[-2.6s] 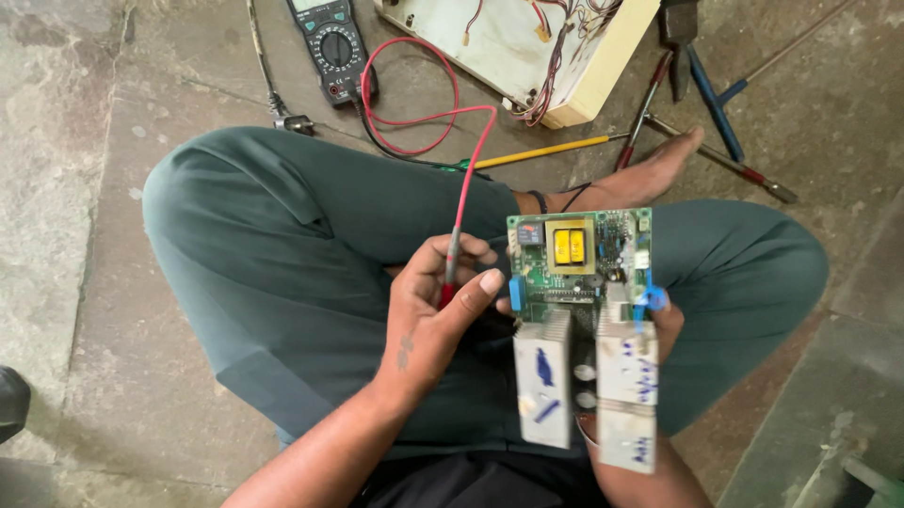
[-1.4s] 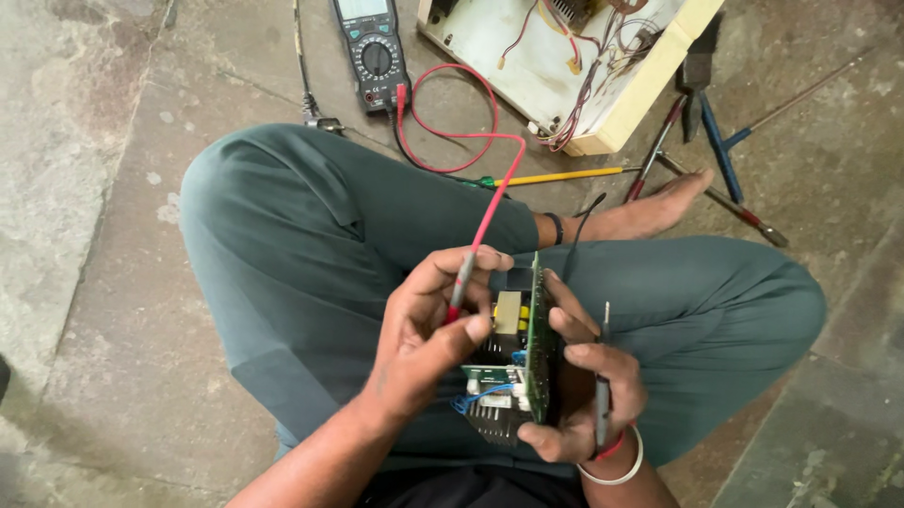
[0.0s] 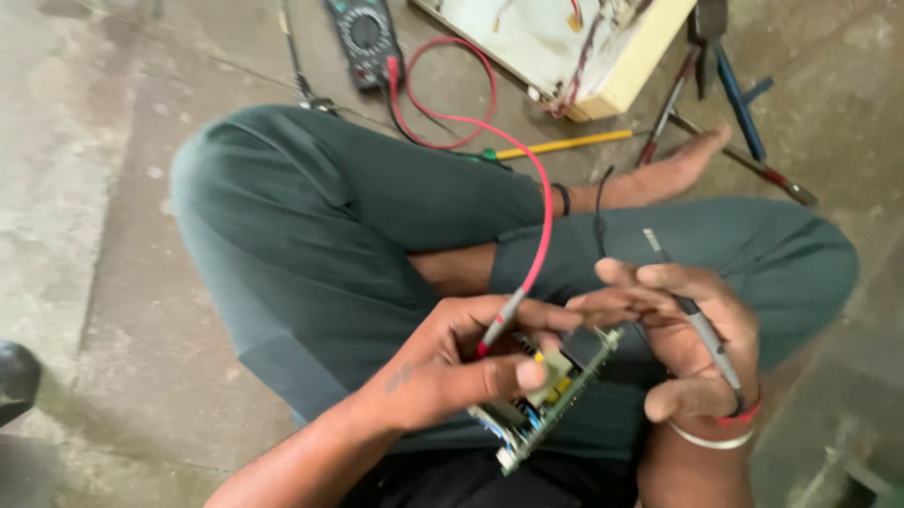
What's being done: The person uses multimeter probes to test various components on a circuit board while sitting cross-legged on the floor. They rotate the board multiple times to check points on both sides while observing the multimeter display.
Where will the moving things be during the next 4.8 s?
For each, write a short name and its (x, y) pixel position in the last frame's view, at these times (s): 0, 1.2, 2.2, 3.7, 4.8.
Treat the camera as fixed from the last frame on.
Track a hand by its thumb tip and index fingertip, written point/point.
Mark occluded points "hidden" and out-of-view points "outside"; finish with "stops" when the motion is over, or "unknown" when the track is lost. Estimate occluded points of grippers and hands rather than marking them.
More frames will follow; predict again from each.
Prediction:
green circuit board with heat sinks: (544, 395) (620, 454) (530, 351) (514, 263) (520, 252)
red multimeter probe: (499, 325) (552, 373) (423, 279) (423, 235) (454, 73)
black multimeter probe: (699, 325) (720, 317) (659, 290) (577, 225) (625, 221)
left hand: (533, 375)/(569, 327) (594, 462)/(619, 399) (464, 302)/(471, 290) (441, 240)/(425, 227) (450, 107)/(455, 139)
right hand: (650, 405)/(654, 261) (694, 403)/(692, 255) (589, 324)/(633, 206) (542, 222)/(545, 130) (599, 200)/(616, 148)

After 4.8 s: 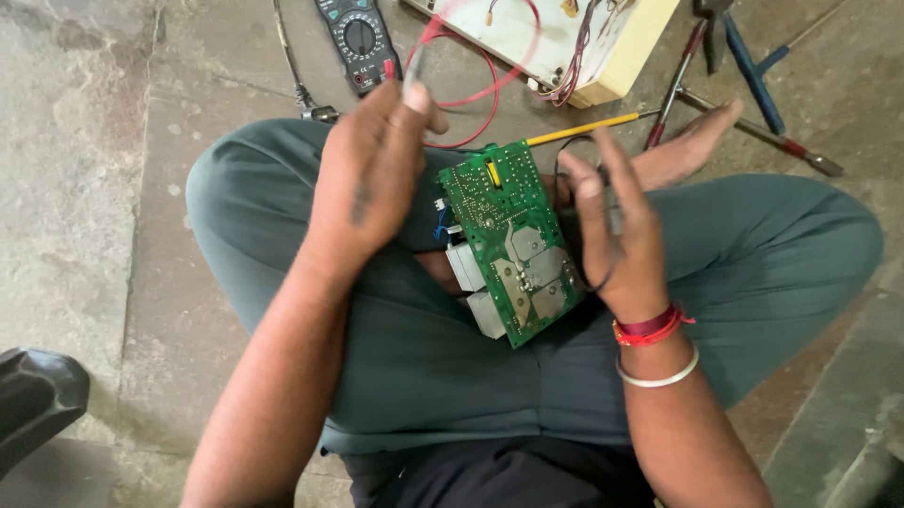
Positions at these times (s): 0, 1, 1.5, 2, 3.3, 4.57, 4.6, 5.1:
red multimeter probe: (414, 73) (475, 83) (474, 84) (475, 83) (471, 84) (500, 79) (500, 80) (502, 88)
black multimeter probe: (612, 205) (575, 243) (556, 205) (546, 205) (546, 210) (564, 209) stops
left hand: (411, 108)/(426, 138) (488, 108)/(481, 85) (491, 111)/(476, 95) (489, 113)/(476, 96) (486, 112)/(474, 97) (508, 111)/(493, 87) stops
right hand: (581, 185)/(599, 129) (537, 219)/(530, 201) (534, 195)/(527, 178) (527, 195)/(516, 181) (529, 199)/(519, 192) (545, 192)/(534, 184) stops

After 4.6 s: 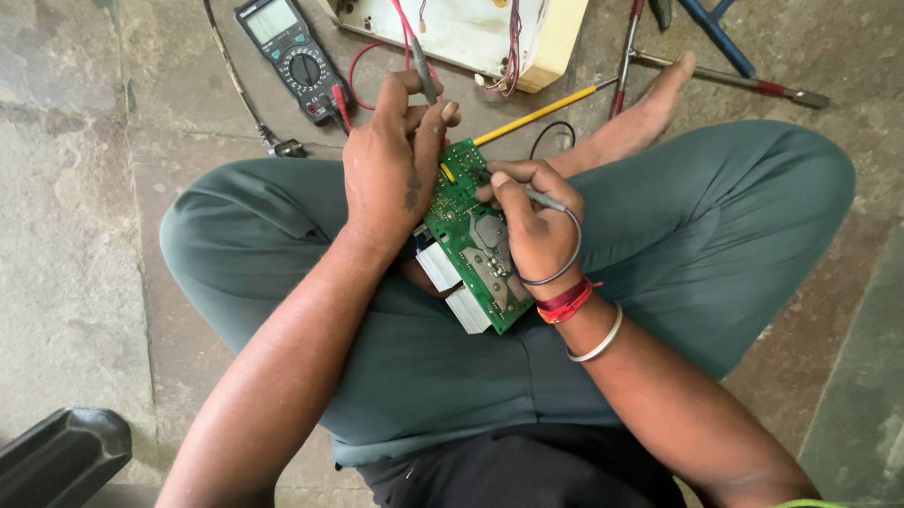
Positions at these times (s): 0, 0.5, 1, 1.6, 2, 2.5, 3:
red multimeter probe: (425, 79) (431, 87) (431, 85) (424, 85) (427, 87) (428, 86) (403, 91)
left hand: (439, 108)/(421, 87) (445, 109)/(426, 91) (448, 110)/(427, 91) (443, 109)/(426, 94) (446, 111)/(428, 96) (446, 110)/(426, 96) (419, 114)/(412, 104)

